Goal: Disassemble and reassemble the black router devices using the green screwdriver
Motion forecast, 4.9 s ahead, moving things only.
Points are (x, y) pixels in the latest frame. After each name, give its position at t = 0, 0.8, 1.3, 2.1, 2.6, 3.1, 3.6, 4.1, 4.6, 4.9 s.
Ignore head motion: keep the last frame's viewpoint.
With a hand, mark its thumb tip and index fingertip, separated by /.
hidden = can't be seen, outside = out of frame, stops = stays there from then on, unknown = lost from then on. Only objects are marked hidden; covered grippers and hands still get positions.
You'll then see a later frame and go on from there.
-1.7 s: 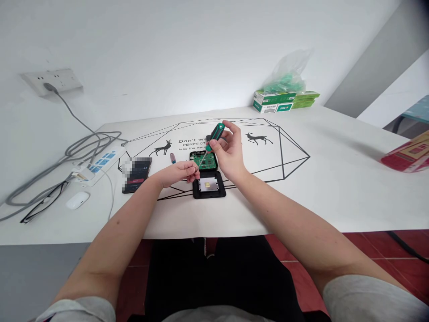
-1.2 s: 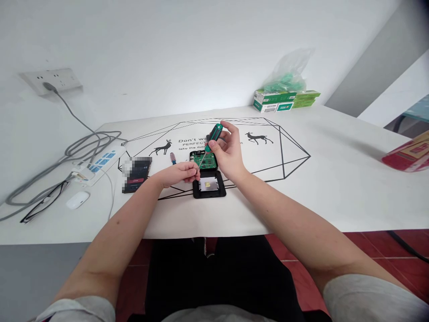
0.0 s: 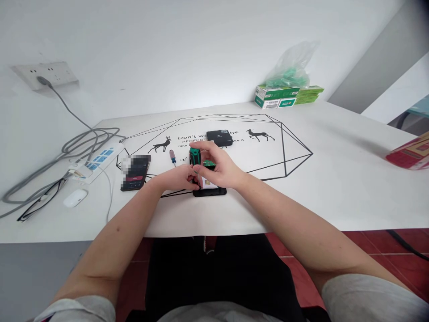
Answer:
green screwdriver: (196, 159) (199, 165) (204, 160) (202, 161) (202, 162) (199, 162) (204, 162) (201, 162) stops
left hand: (197, 189)/(199, 189) (198, 176)/(196, 175) (183, 159)/(184, 158) (175, 162)/(185, 160) (179, 160)/(183, 161) stops
right hand: (195, 167)/(188, 147) (204, 158)/(191, 150) (195, 164)/(201, 147) (200, 155)/(196, 143) (201, 158)/(195, 148) (204, 153)/(193, 146) (198, 160)/(205, 149) (206, 156)/(192, 147) (198, 158)/(199, 146) (196, 160)/(198, 149)

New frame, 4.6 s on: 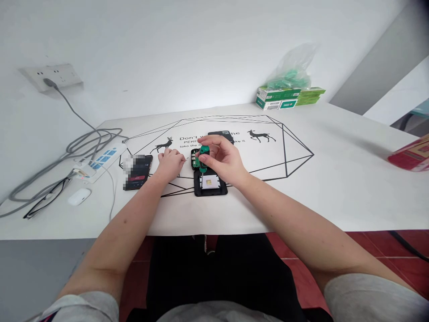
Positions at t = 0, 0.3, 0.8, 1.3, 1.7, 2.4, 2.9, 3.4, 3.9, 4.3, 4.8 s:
green screwdriver: (204, 161) (202, 162) (201, 162) (211, 161) (208, 153) (217, 142) (214, 140) (219, 139) (216, 149) (215, 150) (216, 153)
left hand: (183, 161)/(185, 164) (183, 160)/(184, 163) (187, 158)/(187, 161) (193, 161)/(190, 164) (195, 166)/(194, 169) (198, 169)/(199, 172) (200, 168)/(201, 174) (199, 163)/(203, 164) (199, 176)/(200, 162) stops
right hand: (200, 158)/(201, 146) (198, 160)/(200, 149) (199, 157)/(196, 148) (193, 157)/(206, 153) (203, 155)/(199, 131) (208, 144)/(211, 127) (208, 146)/(213, 123) (211, 144)/(214, 121) (208, 153)/(207, 136) (207, 154)/(207, 138) (222, 145)/(211, 143)

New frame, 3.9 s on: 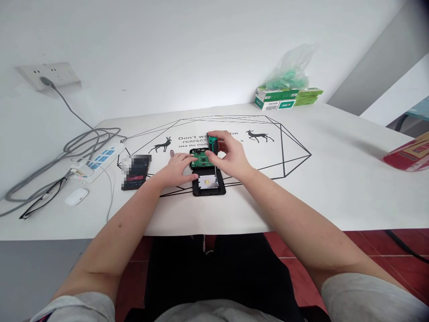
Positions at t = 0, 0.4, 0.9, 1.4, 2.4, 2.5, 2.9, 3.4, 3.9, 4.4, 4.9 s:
green screwdriver: (214, 149) (213, 150) (214, 153) (221, 151) (219, 150) (221, 150) (216, 151) (216, 152) (223, 149) (218, 152) (219, 149)
right hand: (207, 153)/(206, 136) (205, 154)/(205, 138) (220, 145)/(209, 143) (208, 150)/(219, 142) (212, 147)/(217, 143) (210, 147)/(220, 143) (210, 150)/(207, 145) (219, 141)/(210, 138) (207, 146)/(219, 144) (223, 142)/(209, 140) (212, 144)/(213, 141)

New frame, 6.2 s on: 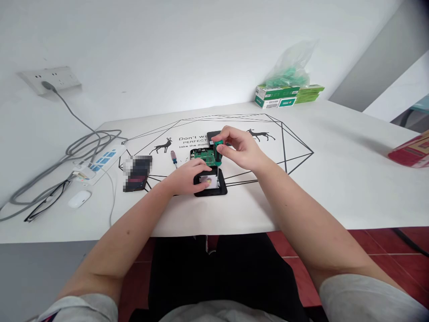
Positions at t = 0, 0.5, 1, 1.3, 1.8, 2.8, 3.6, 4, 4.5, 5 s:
green screwdriver: (218, 152) (212, 150) (229, 151) hidden hidden (235, 150) stops
black router cover with label: (211, 182) (213, 182) (196, 158) (183, 148) (194, 151) (205, 161) stops
black router body with green circuit board: (204, 157) (204, 157) (204, 157) (204, 159) (205, 167) (206, 171) stops
left hand: (208, 183)/(212, 173) (213, 189)/(209, 185) (194, 154)/(195, 157) (180, 147)/(181, 146) (189, 155)/(179, 141) (198, 176)/(194, 146) (199, 176)/(196, 157) stops
right hand: (214, 147)/(212, 144) (210, 150)/(205, 134) (229, 156)/(227, 151) (210, 166)/(210, 164) (208, 164)/(207, 154) (209, 176)/(202, 155) (210, 179)/(203, 156) (211, 169)/(207, 154) stops

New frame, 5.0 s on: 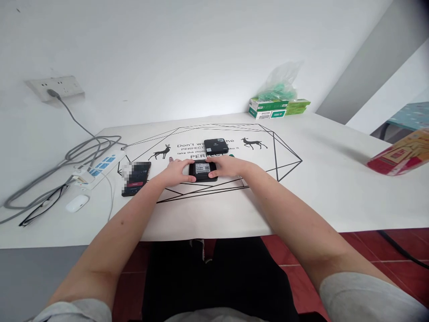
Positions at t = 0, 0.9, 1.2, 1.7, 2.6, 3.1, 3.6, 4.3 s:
left hand: (197, 180)/(194, 163) (188, 164)/(184, 168) (187, 163)/(184, 168) (193, 161)/(195, 164) (181, 165)/(184, 169) (184, 165)/(184, 170) (197, 167)/(196, 171) (196, 172)/(196, 176)

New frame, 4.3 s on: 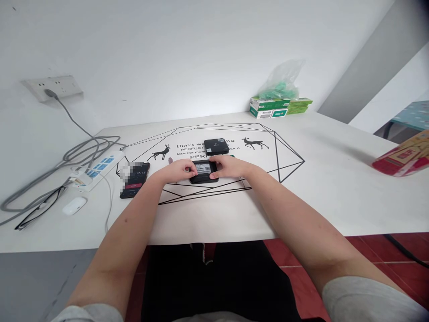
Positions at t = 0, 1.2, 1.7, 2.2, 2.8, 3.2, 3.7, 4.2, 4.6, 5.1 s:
green screwdriver: hidden (234, 163) (234, 163) (234, 163) (234, 163) (234, 163) (234, 163) (234, 163) (231, 156) (223, 143)
black router cover with label: (204, 169) (200, 171) (201, 170) (203, 171) (204, 170) (204, 170) (205, 170) (206, 171) (211, 175) (209, 175)
black router body with green circuit board: (204, 180) (199, 181) (202, 180) (203, 180) (206, 180) (206, 180) (207, 180) (209, 180) (215, 185) (211, 186)
left hand: (195, 173)/(195, 177) (179, 166)/(177, 169) (192, 160)/(190, 163) (202, 160)/(200, 161) (202, 186)/(199, 161) (202, 185)/(201, 161) (205, 185)/(202, 161) (209, 186)/(208, 163) (215, 190)/(214, 166) (202, 195)/(198, 163)
right hand: (209, 178)/(207, 166) (202, 190)/(192, 175) (199, 171)/(197, 168) (201, 162)/(203, 157) (213, 162)/(209, 164) (213, 162)/(208, 165) (214, 163)/(206, 166) (224, 152)/(223, 151) (226, 149)/(225, 141) (219, 142)/(221, 129)

